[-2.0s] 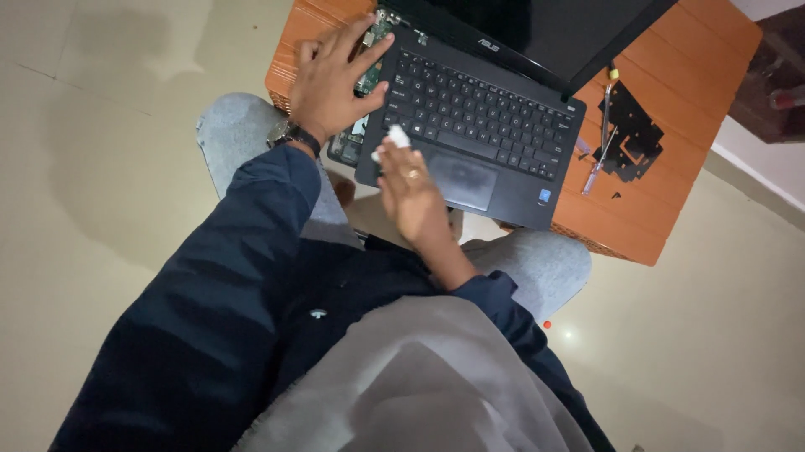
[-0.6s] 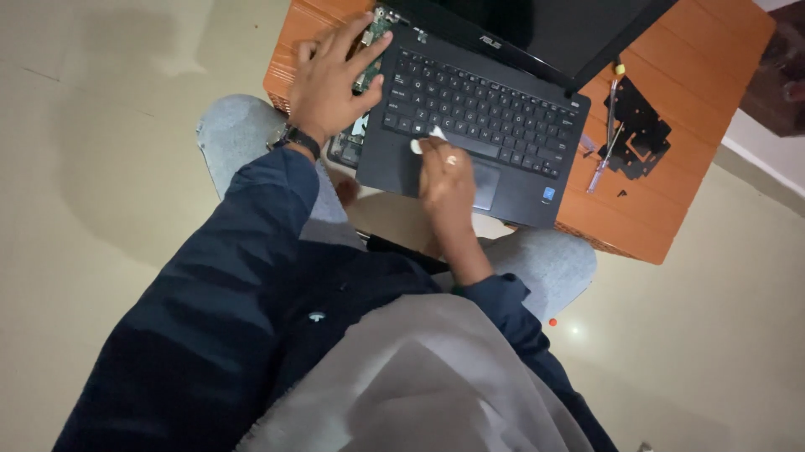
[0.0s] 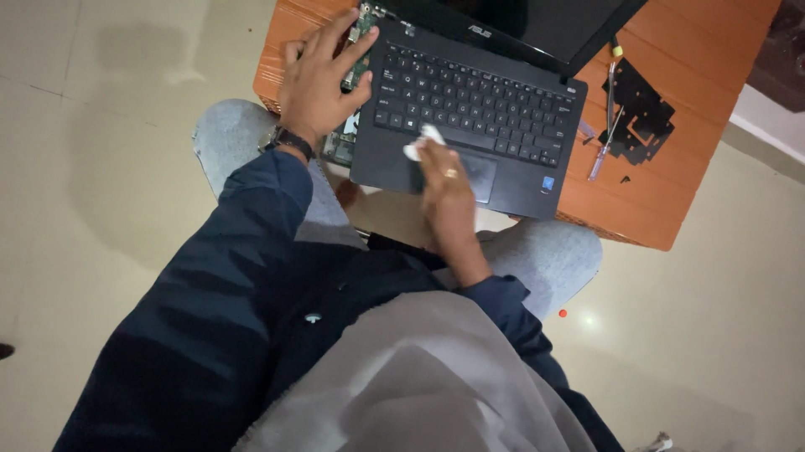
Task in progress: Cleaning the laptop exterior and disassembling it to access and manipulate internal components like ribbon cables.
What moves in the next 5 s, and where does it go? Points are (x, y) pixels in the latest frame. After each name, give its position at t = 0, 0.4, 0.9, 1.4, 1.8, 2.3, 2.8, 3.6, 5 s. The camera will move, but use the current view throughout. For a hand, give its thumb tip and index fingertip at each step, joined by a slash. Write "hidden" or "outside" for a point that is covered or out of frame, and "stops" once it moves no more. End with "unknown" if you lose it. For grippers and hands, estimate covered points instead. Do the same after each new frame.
white cleaning tissue: (424, 142) (535, 166) (437, 169) (542, 185) (542, 163) (528, 149) (533, 141) (418, 85) (559, 78)
right hand: (439, 177)/(418, 147) (534, 200)/(532, 167) (431, 215)/(426, 177) (523, 209)/(540, 183) (505, 181)/(530, 156) (509, 173)/(524, 144) (503, 158)/(523, 135) (393, 131)/(403, 93) (540, 100)/(556, 72)

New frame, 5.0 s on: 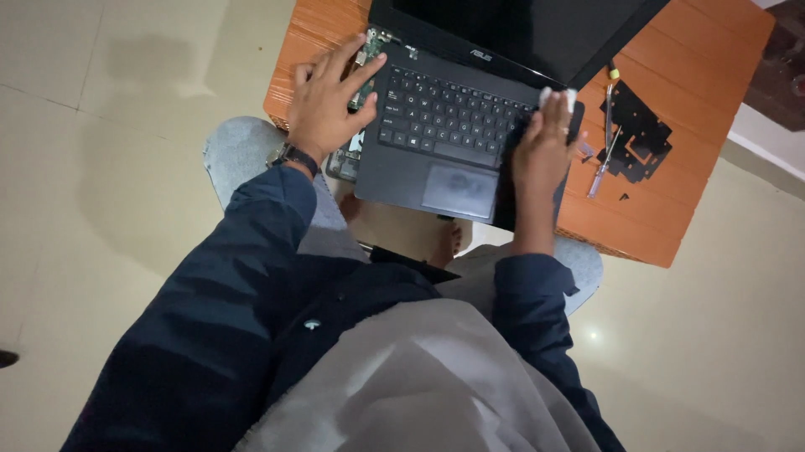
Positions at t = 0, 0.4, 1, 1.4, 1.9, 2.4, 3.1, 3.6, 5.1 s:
white cleaning tissue: (557, 98) (574, 119) (566, 189) (531, 194) (434, 170) (389, 115) (408, 56) (373, 150) (410, 106)
right hand: (540, 119)/(555, 92) (560, 136)/(574, 116) (545, 207)/(561, 183) (496, 216)/(521, 188) (406, 218)/(419, 177) (365, 161)/(371, 122) (380, 100)/(388, 62) (362, 200)/(357, 162) (386, 146)/(395, 109)

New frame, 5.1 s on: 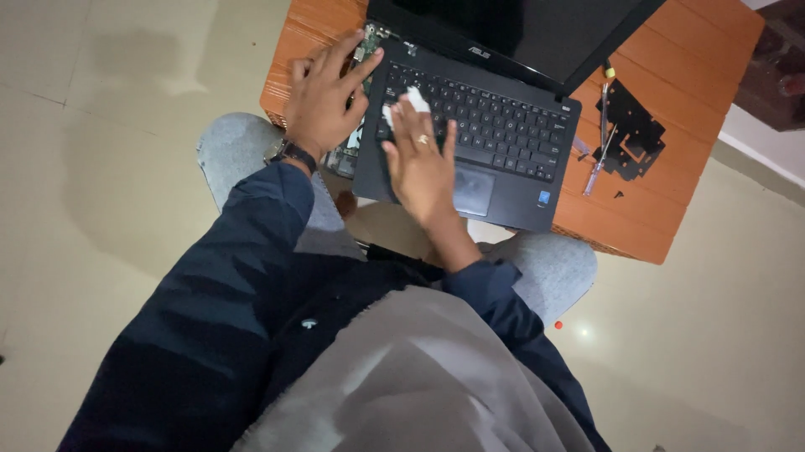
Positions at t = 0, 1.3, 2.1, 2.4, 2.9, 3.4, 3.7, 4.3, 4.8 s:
white cleaning tissue: (409, 103) (551, 153) (398, 123) (377, 162) (449, 108) (389, 96) (379, 131) (493, 159) (540, 159)
right hand: (384, 143)/(393, 106) (525, 170)/(540, 147) (381, 164)/(381, 130) (399, 185)/(385, 160) (434, 143)/(435, 110) (392, 140)/(373, 107) (387, 172)/(366, 143) (489, 194)/(484, 159) (523, 180)/(524, 158)

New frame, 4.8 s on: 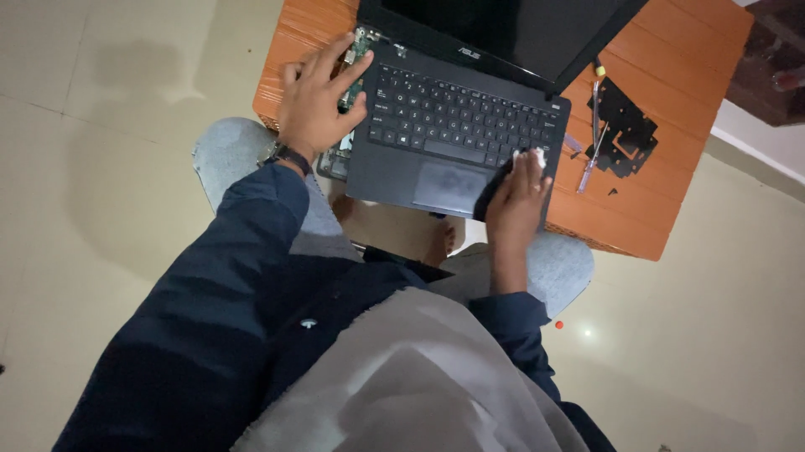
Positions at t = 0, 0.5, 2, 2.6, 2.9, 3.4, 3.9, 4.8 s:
white cleaning tissue: (532, 157) (528, 160) (377, 174) (525, 195) (504, 179) (512, 202) (516, 207) (545, 205)
right hand: (516, 178)/(517, 156) (521, 185)/(522, 155) (375, 215)/(366, 182) (509, 216)/(521, 190) (482, 207)/(496, 174) (492, 228)/(507, 202) (481, 232)/(509, 205) (526, 238)/(544, 202)

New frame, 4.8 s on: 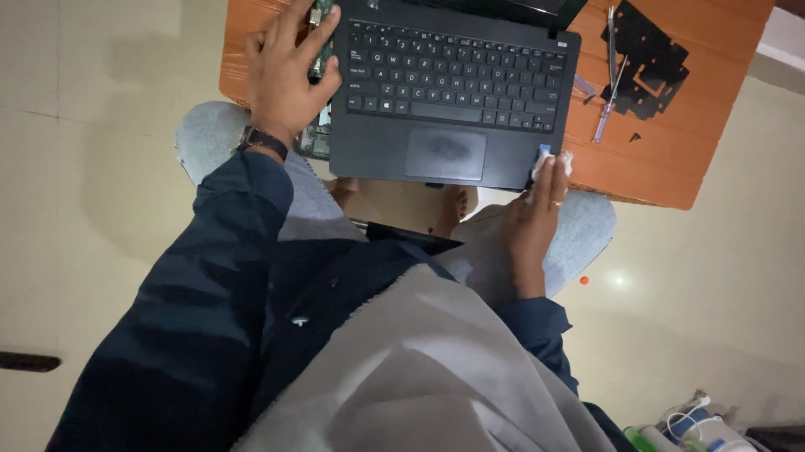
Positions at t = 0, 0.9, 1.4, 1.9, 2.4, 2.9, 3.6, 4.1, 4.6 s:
white cleaning tissue: (552, 163) (516, 223) (525, 222) (525, 239) (538, 217) (543, 216) (545, 211) (549, 220) (582, 156)
black laptop keyboard panel: (452, 94) (446, 102) (448, 99) (432, 113) (438, 106) (434, 107) (432, 108) (432, 108) (451, 91)
left hand: (332, 60)/(339, 13) (324, 60)/(334, 15) (327, 63)/(339, 17) (330, 61)/(337, 10) (340, 53)/(342, 8) (347, 49)/(341, 1) (343, 54)/(342, 3) (341, 54)/(336, 0) (336, 65)/(337, 9)
right hand: (533, 202)/(549, 161) (527, 195)/(529, 202) (513, 220)/(535, 196) (531, 209)/(527, 232) (550, 189)/(534, 186) (552, 187)/(529, 188) (563, 182)/(535, 186) (562, 193)/(551, 202) (599, 154)/(600, 155)

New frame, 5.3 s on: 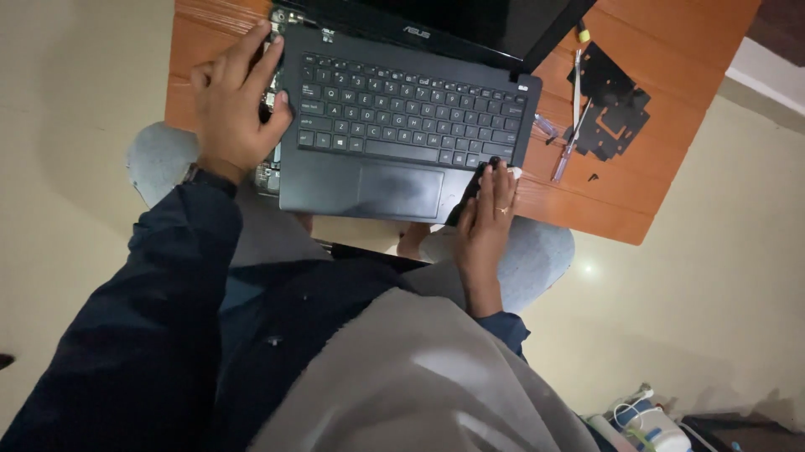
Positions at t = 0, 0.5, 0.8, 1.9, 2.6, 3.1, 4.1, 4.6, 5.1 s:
white cleaning tissue: (513, 172) (430, 172) (355, 172) (527, 208) hidden hidden (660, 404) (575, 375) (621, 356)
black laptop keyboard panel: (407, 129) (407, 129) (407, 129) (404, 131) (487, 155) (760, 282) (753, 279) (652, 233) (674, 204)
left hand: (282, 95)/(281, 41) (280, 93)/(279, 44) (282, 91)/(280, 46) (271, 84)/(279, 41) (252, 83)/(267, 42) (274, 88)/(275, 39) (286, 89)/(276, 39) stops
right hand: (479, 197)/(486, 168) (402, 212)/(401, 178) (339, 223)/(326, 189) (513, 197)/(506, 211) (517, 294)/(577, 279) (692, 362)/(688, 351) (681, 386)/(699, 387) (598, 367)/(613, 341) (641, 330)/(654, 318)

